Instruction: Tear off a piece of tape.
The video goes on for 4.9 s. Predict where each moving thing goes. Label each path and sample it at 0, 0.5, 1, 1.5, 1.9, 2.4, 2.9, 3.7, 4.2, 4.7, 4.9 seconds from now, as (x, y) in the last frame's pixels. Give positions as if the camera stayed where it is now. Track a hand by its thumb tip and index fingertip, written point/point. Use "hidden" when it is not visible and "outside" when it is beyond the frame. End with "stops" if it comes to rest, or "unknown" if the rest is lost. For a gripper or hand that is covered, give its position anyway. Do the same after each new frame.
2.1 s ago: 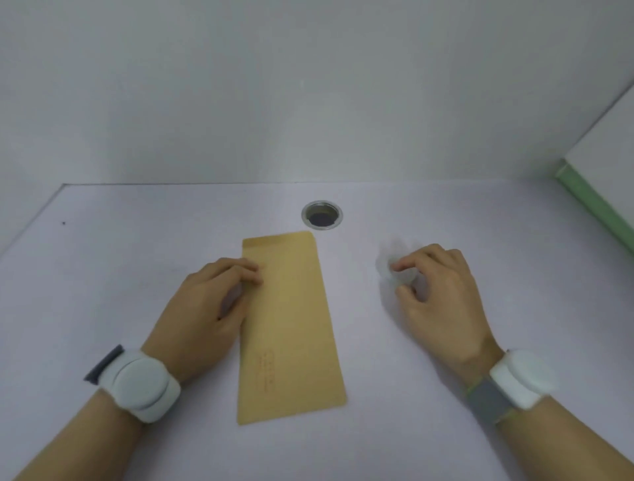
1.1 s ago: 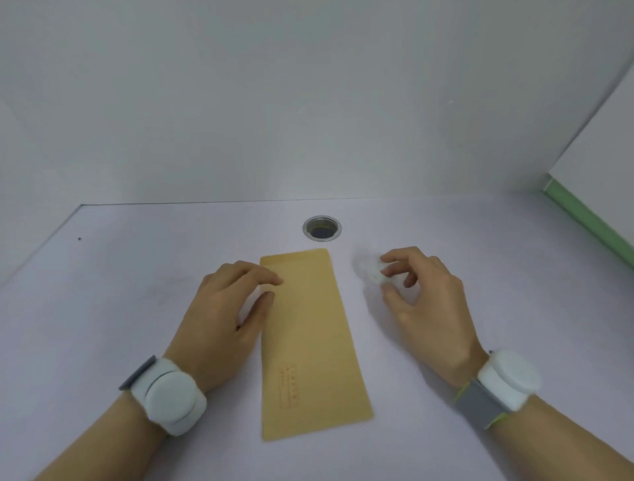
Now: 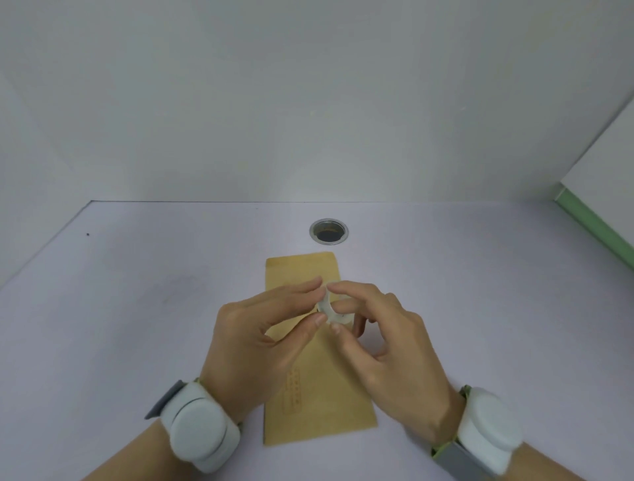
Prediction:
left hand: (319, 315)/(319, 292) (314, 314)/(318, 313) (320, 317)/(324, 297) (315, 314)/(316, 315) (317, 313)/(317, 308) (313, 315)/(314, 320) (309, 311)/(312, 317) (318, 315)/(317, 319) (322, 315)/(325, 302) (329, 314)/(323, 316) (322, 316)/(324, 318)
right hand: (335, 327)/(328, 289) (337, 328)/(329, 293) (334, 326)/(328, 289) (328, 329)/(336, 286) (327, 331)/(335, 286) (324, 335)/(333, 296) (325, 332)/(341, 284) (322, 338)/(337, 295) (326, 329)/(344, 299) (328, 331)/(347, 307) (325, 335)/(349, 312)

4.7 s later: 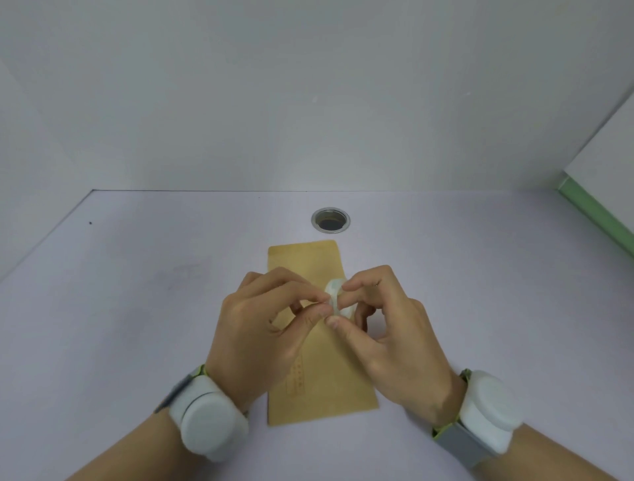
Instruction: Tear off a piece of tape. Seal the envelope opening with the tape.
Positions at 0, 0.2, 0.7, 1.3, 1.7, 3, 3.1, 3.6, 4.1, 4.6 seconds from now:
brown paper envelope: (316, 333) (316, 333) (316, 333) (316, 333) (316, 333) (316, 333) (316, 333) (316, 333) (328, 342) (346, 365)
roll of clear tape: (341, 300) (341, 301) (338, 307) (345, 299) (339, 305) (340, 297) (340, 302) (366, 315) (386, 312) hidden
left hand: (330, 299)/(324, 301) (323, 302)/(325, 303) (309, 303)/(313, 313) (328, 300)/(325, 299) (315, 297)/(316, 308) (323, 297)/(321, 304) (321, 300)/(321, 310) (311, 290)/(316, 292) (307, 317)/(311, 305) (310, 312)/(294, 251)
right hand: (329, 316)/(348, 292) (326, 320)/(350, 296) (322, 328)/(344, 307) (330, 318)/(352, 295) (324, 326)/(341, 304) (330, 320)/(344, 300) (332, 317)/(338, 289) (342, 300)/(333, 315) (357, 292)/(347, 307) (347, 301)/(341, 317)

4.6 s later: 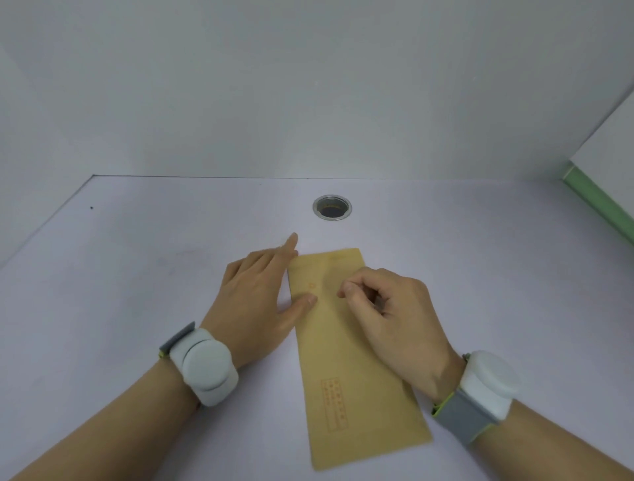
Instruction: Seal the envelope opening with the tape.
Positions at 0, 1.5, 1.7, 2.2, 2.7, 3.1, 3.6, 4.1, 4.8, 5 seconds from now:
brown paper envelope: (346, 349) (346, 370) (346, 365) (344, 377) (349, 380) (358, 390) (376, 396) (375, 395) (370, 392) (370, 389)
roll of clear tape: hidden hidden hidden hidden hidden (372, 318) (368, 310) (364, 302) (378, 294) (379, 293)
left hand: (311, 296)/(296, 236) (315, 301)/(315, 287) (310, 297)/(321, 282) (322, 291)/(331, 272) (310, 281)/(318, 277) (310, 287)/(321, 284) (324, 284)/(334, 275) (315, 283)/(317, 291) (311, 282)/(311, 291) (316, 286)/(313, 295)
right hand: (348, 286)/(342, 301) (337, 295)/(332, 314) (339, 293)/(335, 311) (343, 295)/(340, 312) (348, 290)/(347, 310) (344, 295)/(343, 313) (343, 297)/(344, 317) (336, 291)/(328, 296) (351, 283)/(350, 304) (354, 284)/(354, 303)

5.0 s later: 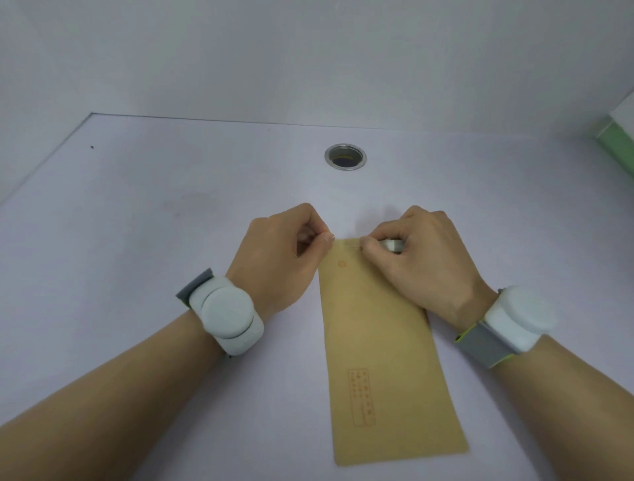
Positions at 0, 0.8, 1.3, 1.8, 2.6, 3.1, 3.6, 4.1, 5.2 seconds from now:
brown paper envelope: (378, 337) (375, 329) (373, 327) (365, 325) (363, 327) (364, 323) (382, 325) (342, 328) (338, 326)
roll of clear tape: (392, 245) (390, 234) (386, 228) (377, 232) (375, 236) (376, 235) (373, 236) (394, 234) (385, 232)
left hand: (327, 235)/(323, 244) (326, 231)/(325, 236) (322, 223)/(319, 233) (322, 222)/(318, 232) (324, 226)/(314, 229) (339, 220)/(345, 215) (332, 224)/(339, 230) (314, 220)/(325, 227) (295, 237)/(324, 232)
right hand: (367, 234)/(366, 255) (362, 222)/(368, 246) (355, 217)/(370, 239) (351, 220)/(367, 242) (356, 223)/(370, 240) (358, 224)/(373, 242) (346, 224)/(357, 242) (370, 227)/(367, 237) (368, 222)/(369, 235)

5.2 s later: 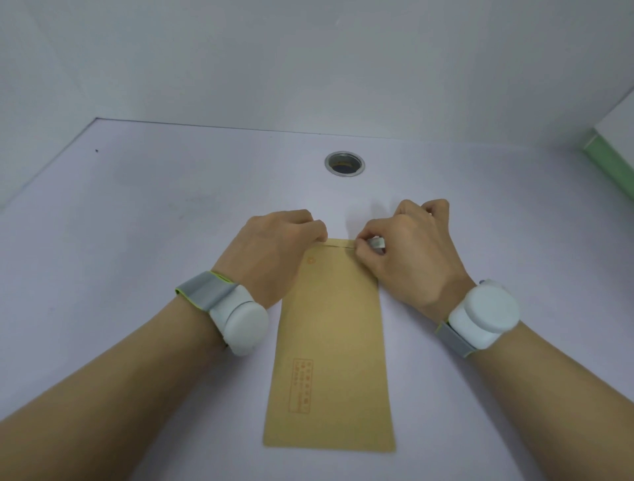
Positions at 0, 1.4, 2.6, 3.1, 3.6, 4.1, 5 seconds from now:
brown paper envelope: (331, 335) (331, 337) (328, 333) (328, 332) (306, 335) (291, 345) (307, 329)
roll of clear tape: (378, 243) (372, 244) (395, 235) (390, 231) (382, 238) (379, 246) hidden
left hand: (290, 247)/(318, 242) (301, 262)/(329, 254) (334, 266)/(339, 250) (333, 266)/(346, 246) (338, 250)/(340, 233) (343, 238)/(345, 247) (332, 222)/(340, 234)
right hand: (362, 233)/(363, 246) (355, 232)/(362, 243) (379, 228)/(378, 242) (374, 226)/(379, 235) (361, 231)/(362, 237) (351, 242)/(358, 243) (367, 235)/(366, 234)

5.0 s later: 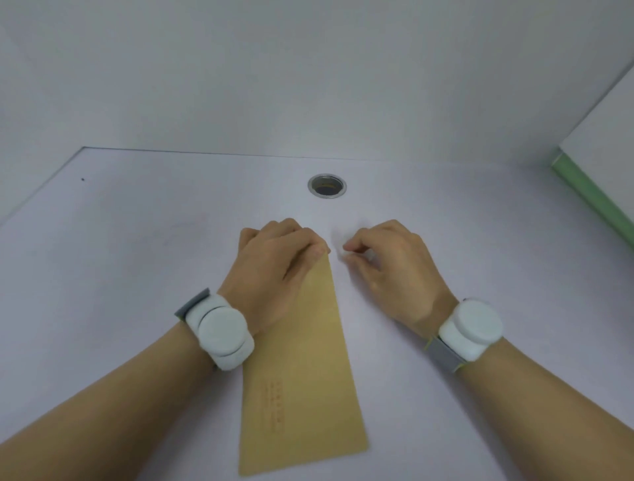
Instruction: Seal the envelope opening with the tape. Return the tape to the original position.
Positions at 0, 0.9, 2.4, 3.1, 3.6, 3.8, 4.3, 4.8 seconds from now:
brown paper envelope: (295, 349) (333, 353) (323, 316) (288, 306) (263, 318) (279, 279) (275, 257) (273, 257)
roll of clear tape: hidden hidden (371, 253) (371, 253) (365, 247) (379, 238) (393, 223) (393, 223)
left hand: (316, 243)/(325, 254) (324, 264)/(339, 243) (277, 217)/(288, 226) (254, 207)/(268, 209) (287, 273)/(290, 273) (305, 263)/(296, 247) (306, 245)/(289, 220) (257, 308)/(254, 273)
right hand: (352, 254)/(351, 253) (328, 246)/(338, 211) (378, 222)/(377, 218) (386, 220)/(381, 208) (356, 260)/(361, 215) (369, 247)/(378, 209) (375, 237)/(418, 184) (396, 286)/(425, 247)

